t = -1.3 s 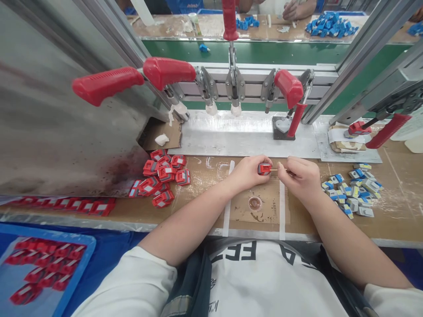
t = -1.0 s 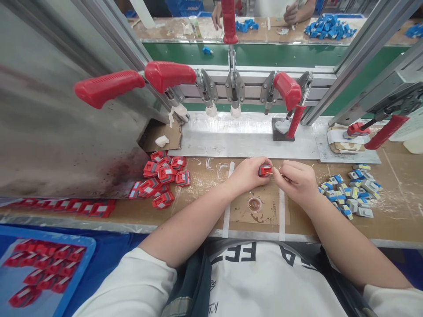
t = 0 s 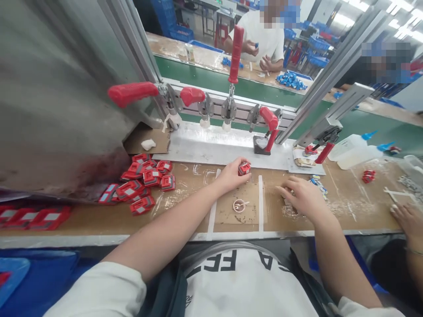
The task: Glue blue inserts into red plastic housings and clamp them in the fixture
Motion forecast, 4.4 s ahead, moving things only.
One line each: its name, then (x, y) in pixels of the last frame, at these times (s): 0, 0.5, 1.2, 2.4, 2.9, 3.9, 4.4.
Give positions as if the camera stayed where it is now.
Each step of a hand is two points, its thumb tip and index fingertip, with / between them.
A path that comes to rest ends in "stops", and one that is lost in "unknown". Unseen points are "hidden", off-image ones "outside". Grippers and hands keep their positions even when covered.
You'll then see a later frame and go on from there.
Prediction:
red plastic housing: (244, 168) (246, 171) (244, 176) (260, 168) (263, 144) (264, 139) (263, 138)
blue insert: hidden (274, 174) (258, 170) hidden hidden hidden hidden
red press lever: (271, 141) (271, 141) (271, 141) (271, 141) (287, 136) (281, 135) (270, 138)
left hand: (249, 175)/(249, 166) (255, 179)/(255, 164) (254, 185)/(253, 179) (260, 174)/(261, 165) (263, 150)/(262, 141) (266, 143)/(268, 132) (264, 143)/(266, 134)
right hand: (276, 188)/(282, 195) (274, 177)/(274, 174) (259, 175)/(250, 168) (270, 163)/(263, 162) (294, 134)/(289, 135) (275, 150)/(274, 149) (256, 157)/(258, 151)

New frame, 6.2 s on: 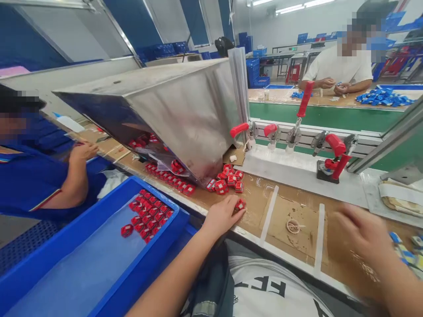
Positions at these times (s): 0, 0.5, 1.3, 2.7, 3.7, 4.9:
red plastic housing: (239, 206) (298, 191) (301, 200) (299, 198) (302, 196) (296, 189)
thin glue stick: (297, 226) (302, 214) (308, 196) (307, 198) (304, 212) (295, 221)
left hand: (241, 209)/(236, 203) (297, 200)/(295, 192) (302, 206)/(302, 199) (302, 207)/(303, 197) (302, 202)/(301, 194) (296, 182)/(299, 186)

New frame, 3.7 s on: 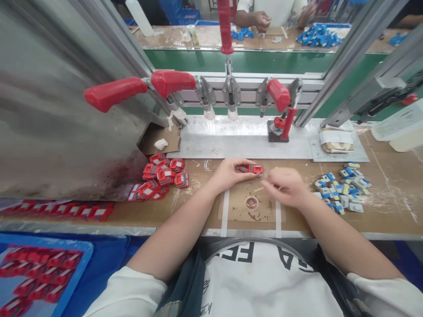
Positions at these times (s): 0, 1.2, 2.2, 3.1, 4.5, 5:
red plastic housing: (256, 169) (245, 168) (248, 164) (277, 128) (275, 120) (274, 121)
thin glue stick: (259, 188) (252, 200) stops
blue insert: hidden (264, 168) (246, 155) hidden hidden hidden
red press lever: (288, 124) (288, 124) (288, 124) (309, 117) (295, 119) (286, 125)
left hand: (256, 177)/(255, 167) (243, 161)/(249, 161) (246, 160)/(249, 158) (284, 134)/(276, 131) (282, 123)/(279, 119) (277, 128)/(278, 120)
right hand: (259, 182)/(271, 193) (267, 171)/(259, 164) (245, 169)/(246, 153) (323, 109)/(318, 117) (280, 144)/(282, 140) (307, 120)/(300, 131)

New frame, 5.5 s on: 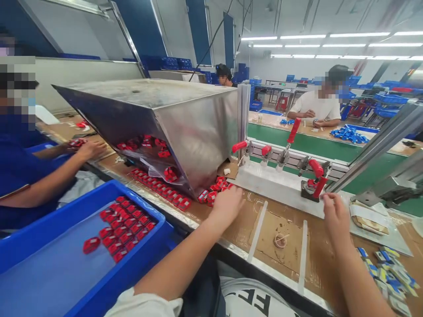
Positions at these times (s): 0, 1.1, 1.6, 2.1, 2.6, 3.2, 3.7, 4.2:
thin glue stick: (284, 238) (300, 208) (298, 208) (299, 213) (283, 234) (298, 210) (298, 211) hidden
left hand: (246, 201)/(243, 198) (293, 220)/(293, 207) (294, 218)/(293, 206) (292, 217)/(293, 205) (291, 218)/(291, 205) (293, 219)/(291, 206) (293, 219)/(291, 206) (292, 216)/(291, 205)
right hand: (325, 196)/(319, 199) (306, 206)/(312, 218) (303, 207)/(311, 219) (305, 211)/(315, 223) (286, 236)/(299, 243) (303, 206)/(312, 219) (300, 207)/(310, 218) unknown

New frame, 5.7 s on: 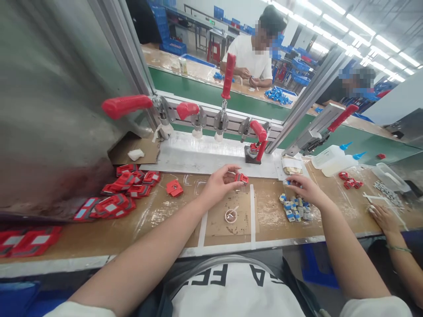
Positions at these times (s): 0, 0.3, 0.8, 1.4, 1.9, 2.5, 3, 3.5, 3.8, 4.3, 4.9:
red plastic housing: (241, 179) (245, 185) (241, 186) (249, 180) (254, 175) (255, 152) stops
red plastic housing: (174, 188) (174, 188) (174, 188) (174, 188) (174, 188) (174, 188) (174, 188) (174, 188) (174, 188) (177, 191) (238, 178)
blue insert: (288, 181) (267, 179) (249, 184) hidden hidden hidden hidden hidden hidden hidden hidden
red press lever: (261, 151) (261, 151) (261, 151) (261, 151) (261, 151) (276, 147) (280, 146) (269, 147) (261, 150) stops
left hand: (244, 184)/(240, 171) (244, 189)/(240, 172) (243, 188)/(241, 172) (247, 187)/(253, 179) (257, 184)/(259, 173) (256, 160)/(254, 152) (257, 153)/(256, 144) (256, 152)/(255, 144) (254, 155)/(255, 145) (184, 198)/(179, 188) (243, 187)/(241, 173)
right hand: (286, 187)/(284, 184) (270, 181)/(264, 178) (250, 189)/(247, 182) (247, 188)/(240, 184) (259, 175)/(254, 172) (284, 142)/(276, 148) (283, 145)/(275, 146) (260, 162)/(258, 162) (250, 169)/(249, 163) (231, 212)/(242, 215) (237, 210)/(250, 213)

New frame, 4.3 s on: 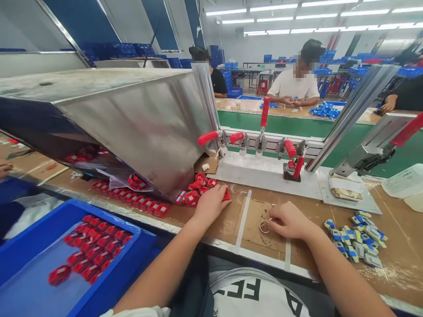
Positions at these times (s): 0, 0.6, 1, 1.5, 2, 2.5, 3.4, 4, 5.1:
red plastic housing: (225, 194) (273, 189) (274, 195) (274, 195) (273, 193) (272, 194) (272, 194) (270, 186) (270, 186)
thin glue stick: (268, 221) (268, 222) (281, 193) (281, 196) (267, 224) (281, 196) (280, 199) (267, 223) (267, 223)
left hand: (229, 200)/(227, 192) (277, 198)/(276, 186) (278, 206)/(278, 194) (278, 207)/(277, 195) (277, 204)/(276, 192) (277, 205)/(276, 193) (277, 205)/(276, 192) (276, 194)/(273, 183) (271, 192)/(273, 183)
right hand: (265, 220)/(276, 226) (270, 219)/(283, 225) (287, 190)/(294, 203) (286, 193)/(295, 205) (269, 222)/(282, 227) (285, 192)/(293, 206) (283, 194)/(292, 205) (276, 217)/(288, 219) (284, 190)/(280, 184)

